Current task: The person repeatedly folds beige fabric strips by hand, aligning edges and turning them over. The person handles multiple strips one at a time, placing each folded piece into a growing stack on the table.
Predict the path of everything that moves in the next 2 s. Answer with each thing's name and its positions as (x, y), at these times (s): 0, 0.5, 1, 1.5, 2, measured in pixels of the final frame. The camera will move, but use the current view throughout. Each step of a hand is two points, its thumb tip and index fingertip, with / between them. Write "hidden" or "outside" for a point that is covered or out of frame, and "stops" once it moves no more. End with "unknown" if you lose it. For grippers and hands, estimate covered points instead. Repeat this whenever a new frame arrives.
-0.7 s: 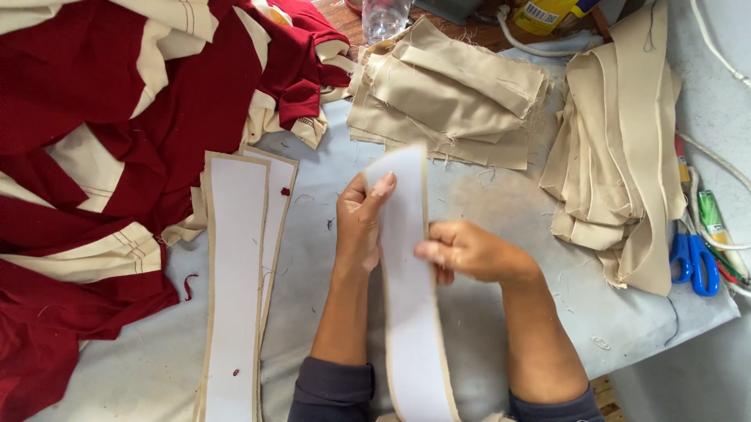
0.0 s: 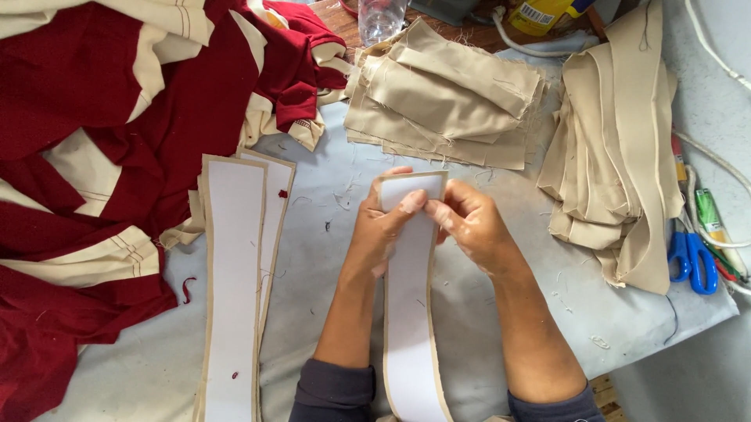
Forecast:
beige fabric strip with white interfacing: (408, 293) (413, 294) (427, 297) (427, 297) (442, 296)
left hand: (424, 193)/(406, 171) (431, 194)/(427, 192) (431, 200)/(430, 200) (427, 203)/(425, 204) (434, 216)/(432, 217)
right hand: (424, 206)/(429, 216) (441, 212)/(443, 213) (452, 193)/(431, 200) (423, 209)/(418, 206) (439, 209)/(436, 210)

